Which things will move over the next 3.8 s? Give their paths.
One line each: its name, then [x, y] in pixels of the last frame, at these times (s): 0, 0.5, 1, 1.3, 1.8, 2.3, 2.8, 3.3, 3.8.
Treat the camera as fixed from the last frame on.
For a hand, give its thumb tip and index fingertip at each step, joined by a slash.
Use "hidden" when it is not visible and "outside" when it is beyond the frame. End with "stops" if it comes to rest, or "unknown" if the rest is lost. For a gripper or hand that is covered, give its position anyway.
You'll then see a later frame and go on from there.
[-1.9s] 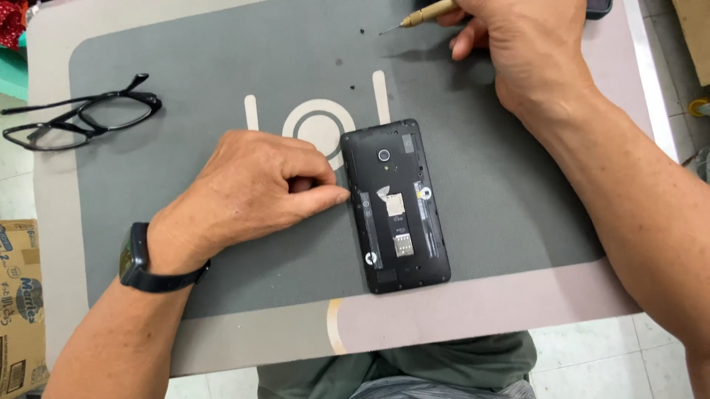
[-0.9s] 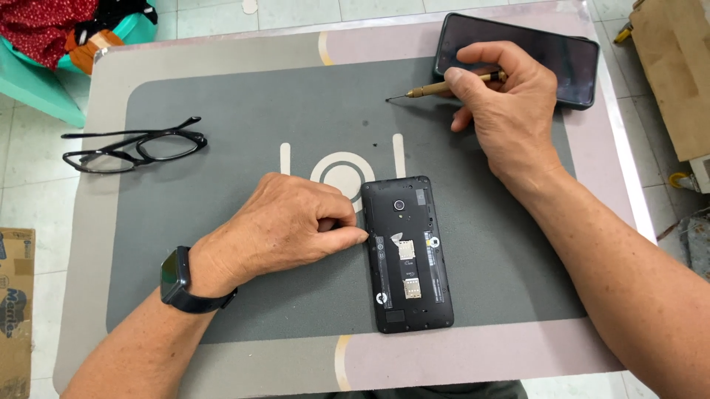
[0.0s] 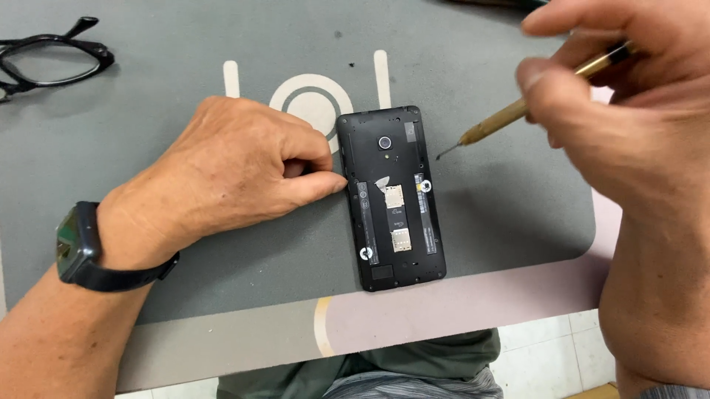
gold precision screwdriver: [519, 109] [491, 124] [485, 125] [484, 126] [479, 140] [475, 150] [484, 149] [492, 149] [467, 145]
left hand: [327, 171]/[293, 184] [327, 172]/[298, 187] [328, 175]/[300, 187] [328, 175]/[308, 184] [330, 176]/[303, 185] [330, 175]/[305, 183] [333, 172]/[297, 185] stops
right hand: [531, 68]/[531, 23] [502, 78]/[491, 61] [494, 82]/[484, 67] [493, 85]/[480, 75] [488, 95]/[469, 104] [498, 140]/[441, 128] [446, 134]/[419, 121] [441, 115]/[426, 94] [478, 131]/[422, 93]

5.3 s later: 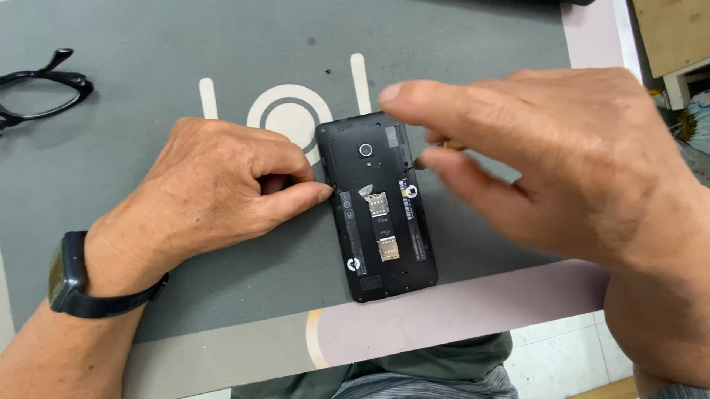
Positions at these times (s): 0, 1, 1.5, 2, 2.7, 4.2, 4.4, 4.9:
gold precision screwdriver: [443, 149] [400, 39] [403, 41] [519, 99] [518, 309] [427, 324] [419, 326] [399, 329]
tiny black screw: [327, 72] [334, 69] [336, 67] [418, 106] [421, 303] hidden hidden hidden
left hand: [317, 181]/[285, 197] [319, 182]/[278, 200] [315, 182]/[268, 200] [313, 182]/[288, 185] [313, 177]/[284, 191] [312, 181]/[279, 198] stops
right hand: [436, 138]/[400, 105] [406, 26]/outside [410, 27]/outside [549, 73]/[568, 111] [544, 283]/[565, 265] [457, 301]/[435, 305] [449, 326]/[398, 322] [407, 317]/[396, 299]

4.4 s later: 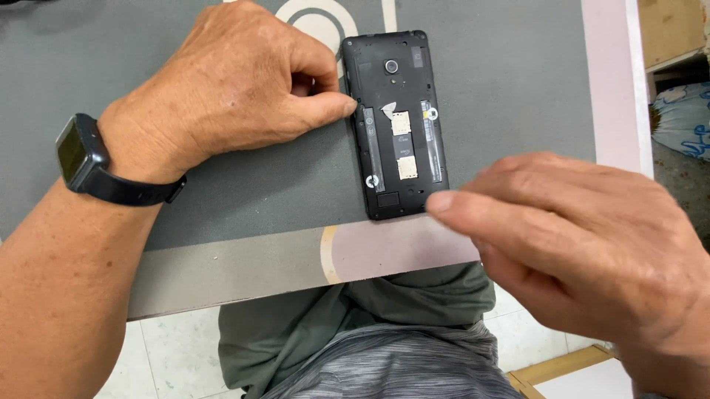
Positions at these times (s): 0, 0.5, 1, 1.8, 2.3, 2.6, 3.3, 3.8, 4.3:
gold precision screwdriver: [457, 211] [441, 208] [442, 208] [482, 197] [442, 206] [469, 194] [504, 75] outside [507, 11]
black phone without back cover: [397, 124] [397, 124] [397, 123] [397, 122] [397, 124] [396, 116] [395, 170] [396, 165] [402, 158]
left hand: [336, 94]/[298, 110] [338, 94]/[301, 109] [335, 91]/[300, 106] [333, 87]/[295, 106] [338, 89]/[299, 104] [342, 78]/[311, 94] [348, 219]/[338, 200] [380, 145]/[366, 68] [389, 141]/[357, 66]
right hand: [488, 206]/[443, 197] [449, 197]/[442, 177] [472, 206]/[434, 181] [437, 189]/[451, 146] [464, 194]/[440, 166] [479, 177]/[436, 145] [470, 237]/[435, 191] outside outside

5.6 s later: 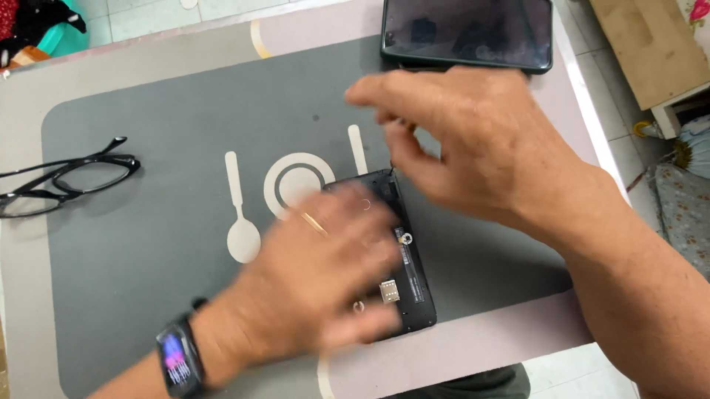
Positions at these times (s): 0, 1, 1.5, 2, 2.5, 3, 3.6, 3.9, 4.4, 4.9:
gold precision screwdriver: [406, 132] [388, 86] [388, 87] [388, 93] [387, 97] [370, 102] [385, 92] [385, 92] [387, 92] [391, 90]
black phone without back cover: [393, 250] [363, 210] stops
left hand: [404, 304]/[391, 254] [403, 291]/[410, 243] [402, 293]/[412, 243] [402, 293]/[409, 243] [403, 292]/[410, 244] [399, 291]/[404, 247] [397, 295]/[400, 241] [397, 295]/[398, 241] [397, 293]/[397, 238] [395, 292]/[390, 242]
right hand: [407, 119]/[357, 97] [407, 93]/[333, 48] [374, 86]/[339, 34] [372, 86]/[347, 49] [385, 75]/[346, 53] [404, 112]/[310, 70] [386, 95]/[336, 44] [380, 98]/[335, 39] [383, 85]/[344, 49] [393, 83]/[347, 50]

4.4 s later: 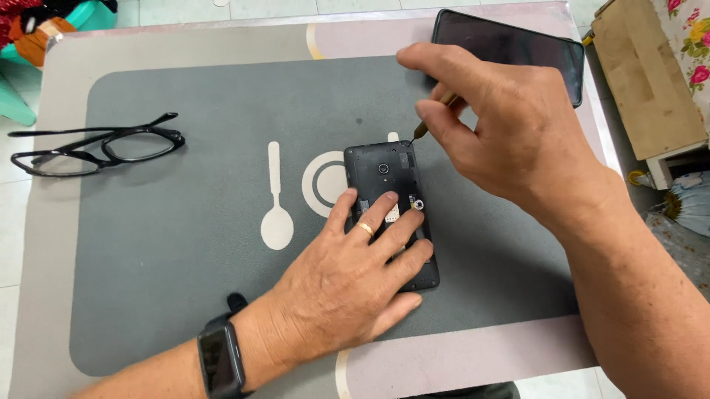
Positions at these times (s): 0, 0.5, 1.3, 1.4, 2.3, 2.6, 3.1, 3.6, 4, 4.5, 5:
right hand: [434, 99]/[409, 62] [445, 99]/[411, 63] [446, 102]/[404, 63] [450, 116]/[395, 74] [442, 111]/[404, 74] [442, 113]/[401, 73] [449, 120]/[394, 70] [442, 107]/[411, 79] [458, 105]/[416, 69] [430, 113]/[407, 69] [431, 106]/[409, 71]

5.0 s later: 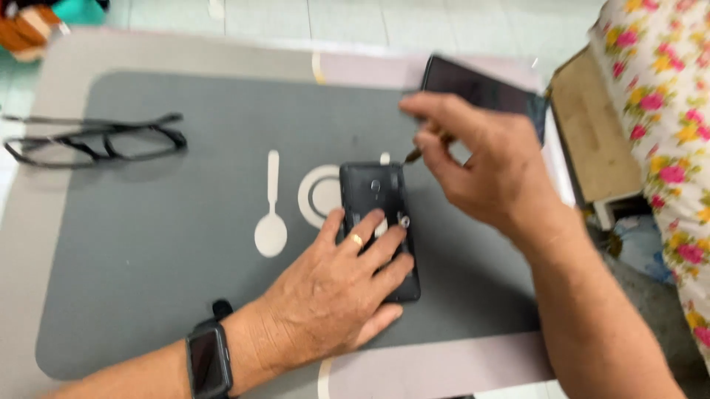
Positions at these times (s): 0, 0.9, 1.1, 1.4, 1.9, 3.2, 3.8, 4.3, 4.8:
gold precision screwdriver: [437, 139] hidden hidden hidden hidden [438, 134] [440, 132] [440, 136] [389, 144]
left hand: [396, 314]/[406, 256] [365, 207]/[341, 176] [364, 209]/[343, 171] [362, 210]/[343, 170] [359, 215]/[341, 167] [351, 232]/[340, 168] [352, 230]/[337, 167] [356, 232]/[334, 170] [356, 234]/[331, 175]
right hand: [423, 136]/[407, 104] [430, 134]/[400, 92] [397, 126]/[404, 98] [422, 132]/[398, 106] [408, 118]/[401, 97] [438, 134]/[406, 86] [425, 129]/[415, 99] [432, 130]/[420, 98] [374, 135]/[361, 109]

